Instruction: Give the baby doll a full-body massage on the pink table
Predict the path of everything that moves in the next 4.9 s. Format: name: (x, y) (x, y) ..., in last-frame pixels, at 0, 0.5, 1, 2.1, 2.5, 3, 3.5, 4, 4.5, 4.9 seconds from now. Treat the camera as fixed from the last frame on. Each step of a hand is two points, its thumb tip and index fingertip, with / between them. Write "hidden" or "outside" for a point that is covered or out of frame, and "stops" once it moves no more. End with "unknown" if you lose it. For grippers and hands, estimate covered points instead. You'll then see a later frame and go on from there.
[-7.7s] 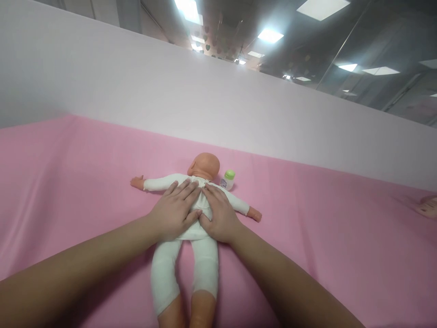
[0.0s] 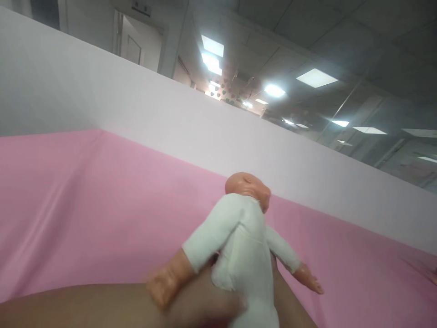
baby doll in white outfit: hidden (207, 232) (203, 236) (198, 242) stops

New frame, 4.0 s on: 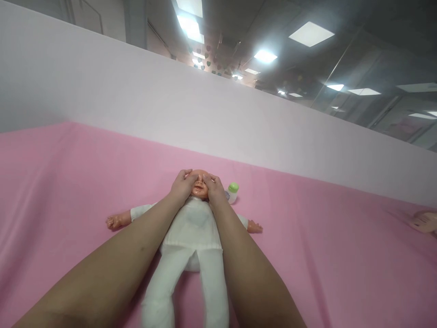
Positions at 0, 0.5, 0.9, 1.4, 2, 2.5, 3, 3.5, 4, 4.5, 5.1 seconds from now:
left hand: (197, 176)/(192, 172) (194, 173)/(193, 171) (198, 176)/(194, 172) (195, 173)/(193, 172) (196, 175)/(193, 172) (199, 179)/(193, 172) (196, 173)/(193, 172) (199, 178)/(193, 173) (195, 175)/(194, 172) (201, 178)/(194, 172) (191, 179)/(193, 182)
right hand: (204, 176)/(207, 175) (206, 180)/(208, 173) (203, 176)/(209, 175) (206, 179)/(209, 174) (207, 176)/(210, 176) (201, 179)/(209, 175) (207, 177)/(209, 176) (202, 180)/(210, 176) (208, 178)/(210, 177) (203, 179)/(210, 177) (215, 184)/(210, 184)

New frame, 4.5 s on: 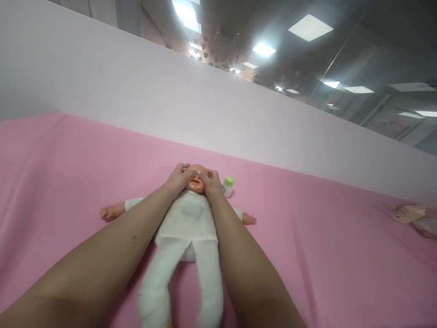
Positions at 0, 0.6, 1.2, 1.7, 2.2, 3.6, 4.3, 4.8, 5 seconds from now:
left hand: (197, 171)/(190, 166) (187, 172)/(189, 175) (194, 184)/(190, 176) (187, 175)/(187, 172) (196, 184)/(191, 177) (192, 180)/(190, 177) (194, 184)/(191, 175) (186, 176)/(187, 174) (188, 176)/(190, 175)
right hand: (200, 172)/(206, 170) (211, 177)/(206, 177) (193, 187)/(203, 176) (204, 178)/(204, 173) (194, 186)/(204, 176) (199, 183)/(204, 178) (192, 187)/(205, 183) (205, 179)/(203, 176) (201, 180)/(203, 178)

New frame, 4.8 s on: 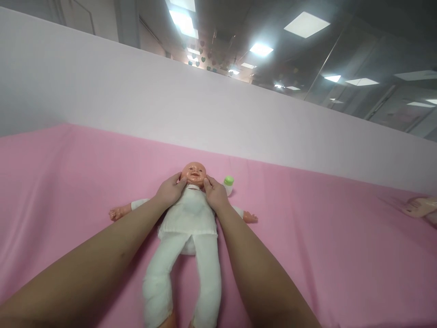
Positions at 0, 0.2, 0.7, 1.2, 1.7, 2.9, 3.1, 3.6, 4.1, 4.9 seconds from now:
left hand: (186, 177)/(188, 176) (187, 177)/(190, 177) (191, 181)/(189, 177) (191, 179)/(190, 176) (192, 182)/(189, 177) (183, 176)/(188, 180) (184, 176)/(187, 183) (223, 172)/(227, 180) (223, 169)/(223, 177) (173, 172)/(196, 178)
right hand: (204, 180)/(202, 177) (200, 181)/(203, 179) (198, 184)/(203, 178) (203, 180)/(203, 178) (197, 185)/(204, 182) (206, 182)/(206, 173) (214, 187)/(211, 176) (229, 192)/(225, 176) (228, 190)/(226, 176) (165, 227)/(174, 200)

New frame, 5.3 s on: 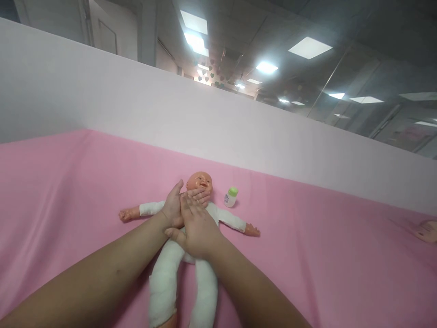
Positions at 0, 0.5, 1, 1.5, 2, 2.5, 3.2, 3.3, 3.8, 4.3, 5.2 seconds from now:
left hand: (185, 181)/(204, 188) (182, 180)/(204, 187) (185, 179)/(207, 189) (177, 173)/(202, 180) (178, 174)/(195, 181) (189, 203)/(190, 206) (201, 224)/(209, 216) (208, 241)/(220, 239) (200, 214)/(207, 205) (188, 202)/(188, 208) (210, 251)/(215, 263)
right hand: (166, 230)/(179, 198) (149, 253)/(174, 210) (169, 227)/(187, 195) (154, 256)/(171, 202) (173, 234)/(179, 205) outside/(155, 272) (217, 210)/(213, 207) (220, 212)/(216, 213) (218, 213)/(219, 221) (179, 300)/(167, 268) (218, 212)/(212, 211)

